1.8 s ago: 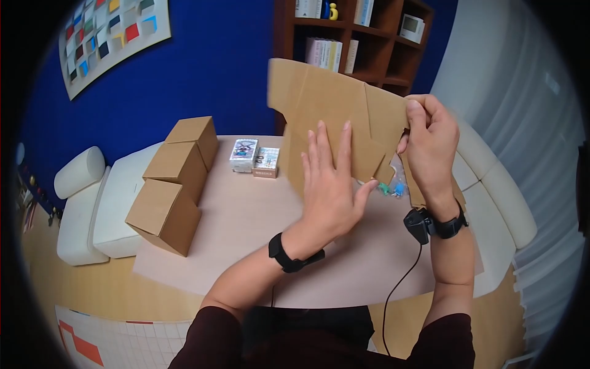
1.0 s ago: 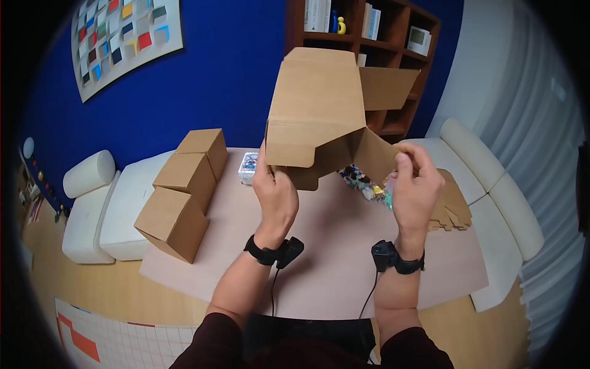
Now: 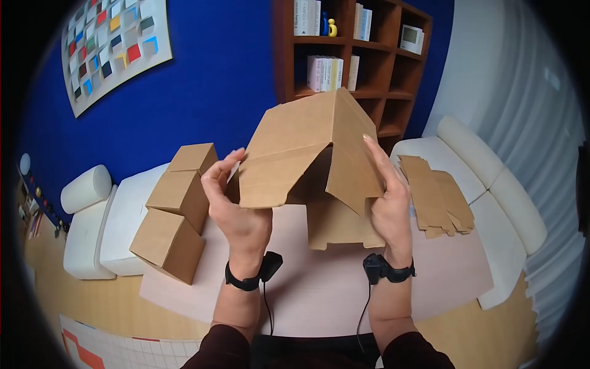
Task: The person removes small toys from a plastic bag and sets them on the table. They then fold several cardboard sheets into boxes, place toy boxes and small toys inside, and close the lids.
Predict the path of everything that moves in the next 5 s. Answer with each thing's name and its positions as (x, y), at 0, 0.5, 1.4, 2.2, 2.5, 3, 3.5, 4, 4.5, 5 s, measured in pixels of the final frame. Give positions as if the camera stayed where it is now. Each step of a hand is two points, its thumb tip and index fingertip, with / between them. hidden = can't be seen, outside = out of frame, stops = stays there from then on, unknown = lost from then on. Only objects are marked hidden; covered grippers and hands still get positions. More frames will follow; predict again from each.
brown folding cardboard box: (315, 161) (307, 172) (317, 184) (300, 190) (300, 189) (305, 180) (294, 192) (289, 177) (305, 174) (324, 171)
left hand: (263, 174)/(236, 156) (250, 187)/(249, 180) (269, 196)/(281, 180) (250, 207)/(267, 177) (256, 206)/(243, 180) (262, 203)/(279, 197) (235, 179)/(245, 163) (235, 194)/(243, 172) (262, 213)/(276, 182) (282, 218)/(306, 198)
right hand: (377, 187)/(365, 140) (356, 186)/(356, 139) (377, 203)/(352, 161) (330, 193)/(326, 171) (334, 187)/(334, 174) (344, 186)/(346, 154) (354, 189)/(348, 154) (330, 208)/(335, 150) (354, 179)/(353, 154) (381, 180)/(375, 151)

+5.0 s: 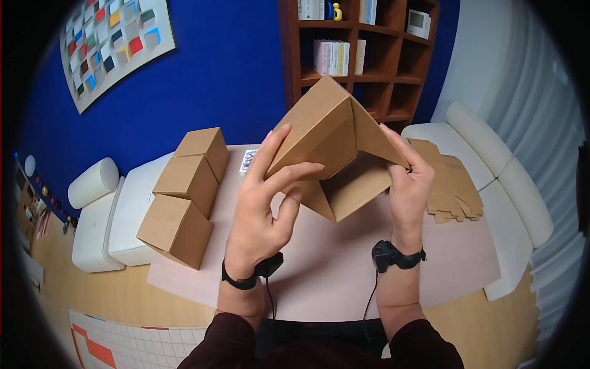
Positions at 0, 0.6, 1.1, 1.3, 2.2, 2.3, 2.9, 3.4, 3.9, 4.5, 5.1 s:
brown folding cardboard box: (332, 148) (345, 139) (338, 131) (374, 152) (388, 231) (391, 226) (398, 243) (375, 237) (354, 231) (347, 229) (321, 232)
left hand: (289, 196)/(314, 175) (288, 164)/(297, 158) (280, 154)/(281, 147) (305, 161)/(304, 153) (334, 166)/(355, 162) (332, 170)/(362, 160) (346, 173)/(370, 188) (304, 190)/(308, 186) (350, 257)/(355, 229) (324, 205)/(313, 184) (305, 197)/(289, 171)
right hand: (390, 159)/(384, 129) (390, 169)/(398, 123) (450, 155)/(450, 147) (439, 161)/(434, 151) unknown

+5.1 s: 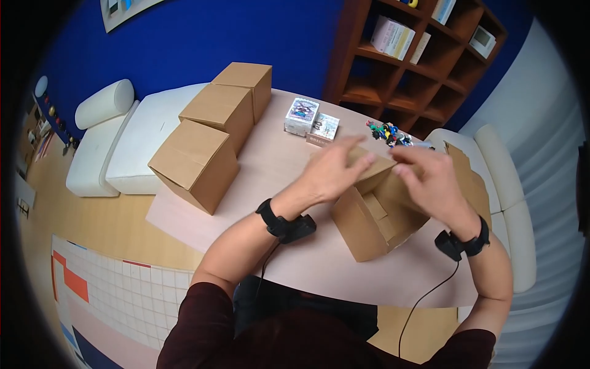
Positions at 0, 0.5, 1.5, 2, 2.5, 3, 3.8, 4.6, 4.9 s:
brown folding cardboard box: (380, 208) (388, 213) (368, 204) (375, 213) (379, 211) (400, 221) (391, 216) (372, 205) (343, 206)
pink and white toy box: (324, 129) (324, 129) (361, 119) (379, 211) (382, 217) (382, 217) hidden hidden hidden
left hand: (372, 166)/(356, 134) (368, 213)/(372, 203) (341, 202)/(353, 189) (346, 185)/(351, 189) (323, 181)/(328, 176) (356, 178)/(371, 173) (384, 236)/(399, 207) (360, 227)/(383, 210) (378, 247)/(381, 202)
right hand: (399, 168)/(395, 152) (395, 140)/(387, 115) (366, 138)/(367, 103) (396, 233)/(392, 178) (413, 187)/(406, 177) (408, 185)/(401, 166) (412, 185)/(398, 172) (399, 190)/(389, 171) (385, 197)/(375, 172)

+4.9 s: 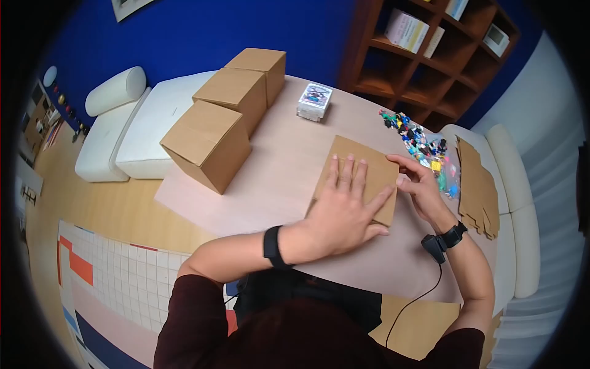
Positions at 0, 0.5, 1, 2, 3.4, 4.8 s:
brown folding cardboard box: (357, 184) (320, 174) (311, 156) (307, 82) stops
brown folding cardboard box: (478, 189) (478, 189) (478, 189) (478, 189) (478, 189) (509, 183)
silvery white toy box with purple artwork: (314, 101) (315, 104) (331, 112) (383, 170) (410, 186) (413, 185)
left hand: (389, 231)/(394, 185) (357, 223)/(364, 180) (348, 203)/(354, 164) (327, 86)/(328, 71) (413, 181)/(415, 159) (456, 195)/(461, 146)
right hand: (397, 183)/(388, 157) (317, 116)/(307, 85) (326, 125)/(322, 112) (380, 188)/(375, 177) (463, 205)/(465, 206) (541, 156)/(542, 138)

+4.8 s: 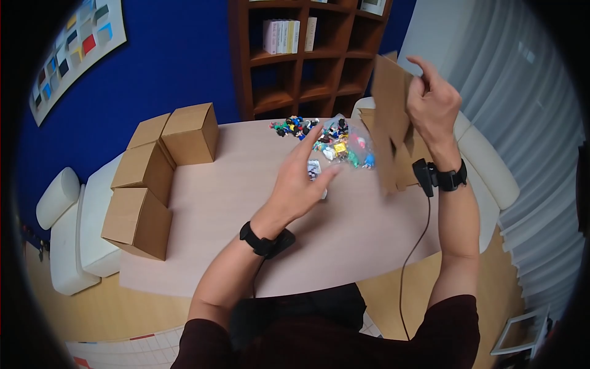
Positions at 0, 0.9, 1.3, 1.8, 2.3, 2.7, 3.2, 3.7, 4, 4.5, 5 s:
brown folding cardboard box: (398, 125) (209, 104) (285, 96) (289, 100) (287, 97) (283, 109) (255, 112) (259, 113) (250, 120) (266, 133) (293, 121)
left hand: (337, 170)/(321, 123) (222, 135)/(224, 121) (303, 152)/(285, 112) (299, 169)/(291, 110) (301, 164)/(278, 110) (245, 157)/(253, 110) (212, 151)/(218, 119) (228, 149)/(231, 127) (260, 154)/(262, 137) (270, 150)/(253, 107) (238, 139)/(208, 113)
right hand: (418, 77)/(410, 60) (246, 145)/(286, 70) (275, 176)/(282, 106) (290, 143)/(277, 130) (320, 128)/(288, 122) (296, 133)/(284, 127) (304, 124)/(305, 111) (307, 134)/(313, 103) (313, 142)/(316, 88) (324, 132)/(316, 102) (310, 130)/(322, 107)

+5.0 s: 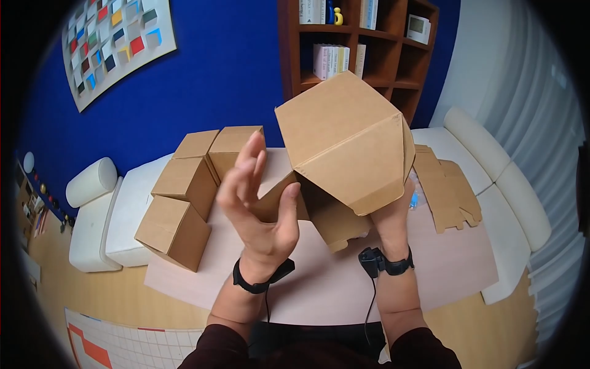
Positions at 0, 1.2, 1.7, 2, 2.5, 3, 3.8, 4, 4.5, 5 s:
brown folding cardboard box: (343, 157) (337, 159) (323, 160) (307, 166) (327, 161) (315, 165) (322, 175) (323, 176) (315, 177) (292, 178)
left hand: (293, 182)/(266, 155) (292, 190)/(326, 165) (279, 179)/(276, 151) (276, 166)/(253, 140) (287, 179)/(288, 152) (268, 194)/(275, 140) (272, 204)/(296, 163) (281, 210)/(309, 159) (268, 205)/(288, 183) (249, 180)/(247, 147)
right hand: (362, 173)/(375, 151) (361, 163)/(358, 167) (355, 172)/(356, 173) (340, 198)/(343, 156) (371, 194)/(352, 139) (355, 185)/(360, 132) (369, 166)/(362, 140) (358, 168)/(353, 146) (342, 195)/(348, 175) (354, 186)/(340, 161)

